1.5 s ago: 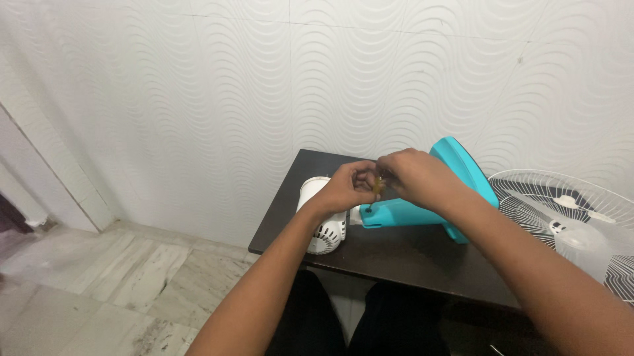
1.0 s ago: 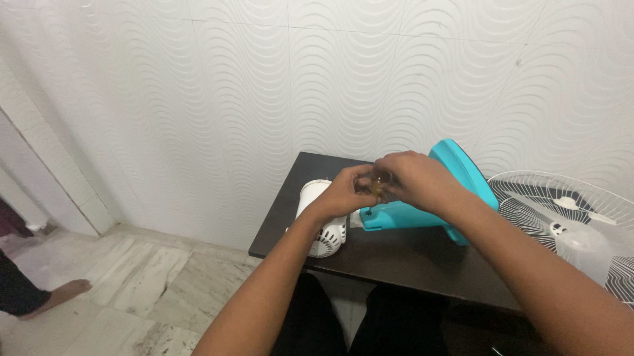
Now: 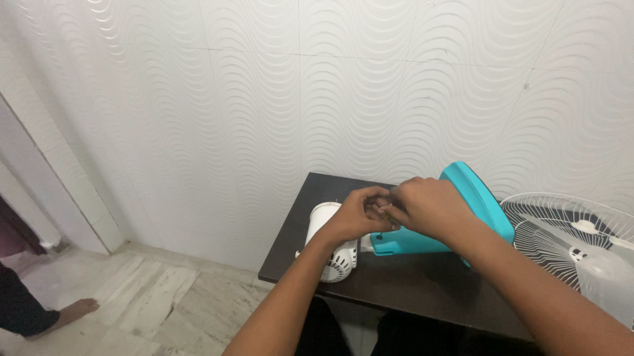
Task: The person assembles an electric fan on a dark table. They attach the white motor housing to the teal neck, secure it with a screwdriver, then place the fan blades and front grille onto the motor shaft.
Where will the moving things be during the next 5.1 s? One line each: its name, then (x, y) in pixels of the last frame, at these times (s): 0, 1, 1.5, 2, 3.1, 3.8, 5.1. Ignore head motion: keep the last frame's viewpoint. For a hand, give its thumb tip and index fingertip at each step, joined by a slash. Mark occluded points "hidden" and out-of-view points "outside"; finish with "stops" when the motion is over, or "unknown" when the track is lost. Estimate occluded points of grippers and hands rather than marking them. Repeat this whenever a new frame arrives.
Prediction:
yellow-handled screwdriver: (382, 217) (384, 212) (385, 213) (385, 222) (377, 208) (380, 213) (366, 204)
teal fan stand with white motor housing: (418, 242) (418, 242) (418, 242) (418, 242) (426, 242) (426, 253) (425, 244)
left hand: (392, 228)/(394, 202) (394, 228)/(392, 205) (394, 225)/(394, 203) (393, 226)/(394, 209) (384, 209)/(388, 186) (386, 213)/(391, 189) (374, 200)/(374, 184)
right hand: (384, 209)/(395, 208) (396, 215)/(388, 203) (394, 213)/(395, 205) (395, 213)/(400, 208) (394, 252)/(401, 230) (379, 252)/(409, 257) (377, 265)/(372, 226)

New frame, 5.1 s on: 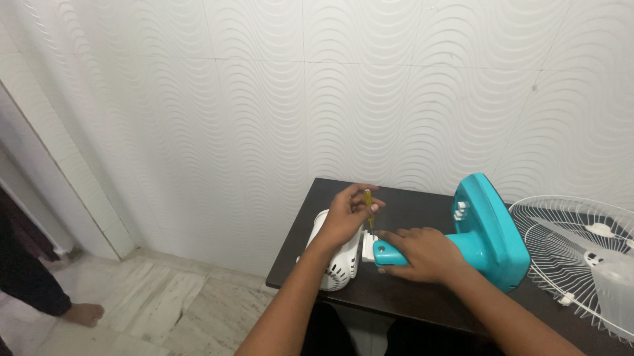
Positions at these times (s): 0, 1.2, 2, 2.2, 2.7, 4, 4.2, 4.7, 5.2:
yellow-handled screwdriver: (369, 210) (373, 215) (376, 217) (380, 217) (374, 213) (384, 223) stops
left hand: (378, 206)/(378, 188) (387, 218)/(374, 209) (388, 222)/(378, 213) (388, 221)/(390, 210) (389, 210)/(390, 197) (408, 221)/(403, 210) (401, 218)/(391, 195) (394, 208)/(397, 197) (398, 217)/(392, 214)
right hand: (381, 272)/(377, 231) (376, 265)/(386, 239) (377, 266)/(385, 239) stops

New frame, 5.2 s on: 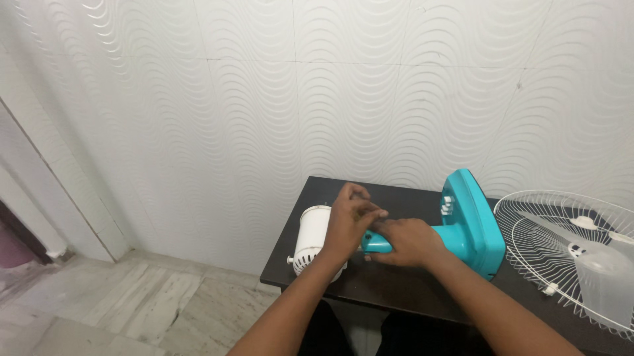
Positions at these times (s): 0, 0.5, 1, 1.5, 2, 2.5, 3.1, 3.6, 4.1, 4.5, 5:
left hand: (387, 212)/(382, 209) (386, 206)/(366, 199) (387, 212)/(378, 202) (383, 217)/(391, 207) (389, 210)/(385, 197) (387, 207)/(382, 195) (374, 206)/(376, 197) (381, 205)/(366, 198) (384, 210)/(379, 200) (373, 208)/(379, 193) (379, 207)/(372, 194)

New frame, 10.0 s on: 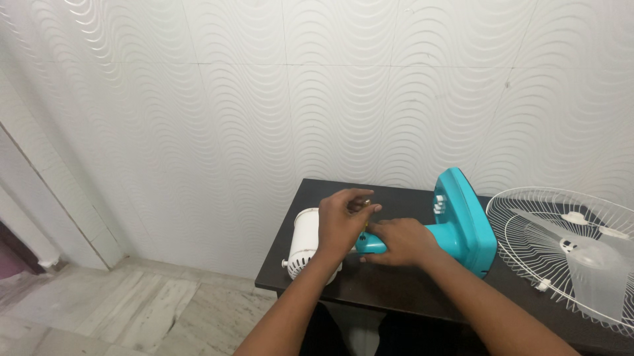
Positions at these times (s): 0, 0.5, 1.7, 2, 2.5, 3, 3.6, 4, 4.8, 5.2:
left hand: (380, 208)/(373, 194) (371, 207)/(373, 200) (362, 188)/(374, 180) (345, 220)/(333, 211) (338, 254)/(301, 216) (335, 252)/(302, 215) (340, 247)/(305, 214) (363, 259)/(359, 225) (322, 208)/(290, 206) (325, 225)/(310, 228)
right hand: (364, 261)/(365, 228) (364, 261)/(369, 234) (369, 245)/(374, 211) (399, 265)/(395, 222) (403, 253)/(398, 219) (403, 254)/(400, 221) (403, 253)/(399, 218) (432, 246)/(419, 221) (511, 195)/(501, 206) (455, 220)/(465, 217)

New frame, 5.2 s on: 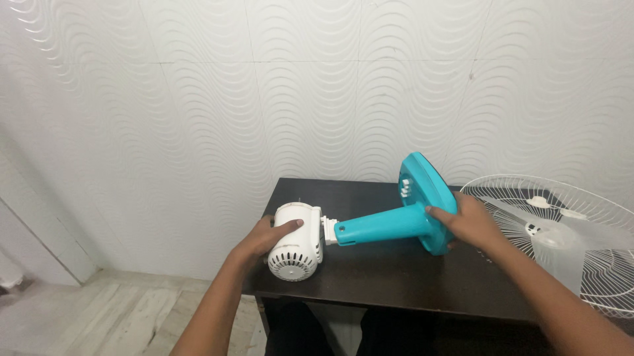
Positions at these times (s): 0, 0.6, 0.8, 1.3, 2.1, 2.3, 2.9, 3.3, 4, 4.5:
yellow-handled screwdriver: hidden hidden hidden (275, 222) (273, 223) (272, 222) (296, 234) (314, 243) hidden hidden
teal fan stand with white motor housing: (383, 224) (387, 211) stops
translucent three-blade fan propeller: (552, 237) (552, 237) (552, 237) (552, 237) (554, 232) (555, 232) (544, 121) (379, 260) (380, 247) (378, 242)
left hand: (299, 220)/(286, 225) (309, 228)/(277, 189) (310, 227)/(278, 186) (313, 236)/(275, 194) (312, 234)/(274, 194) (312, 236)/(274, 196) (312, 218)/(302, 201) (306, 213)/(338, 236) (370, 296)/(363, 256) (402, 282)/(404, 259)
right hand: (427, 207)/(437, 203) (437, 223)/(455, 206) (428, 234)/(459, 217) (423, 238)/(460, 216) (531, 249)/(581, 238) (530, 255)/(575, 242) (546, 166)/(579, 137) (484, 297)/(439, 254) (420, 284)/(411, 259) (527, 230)/(531, 223)

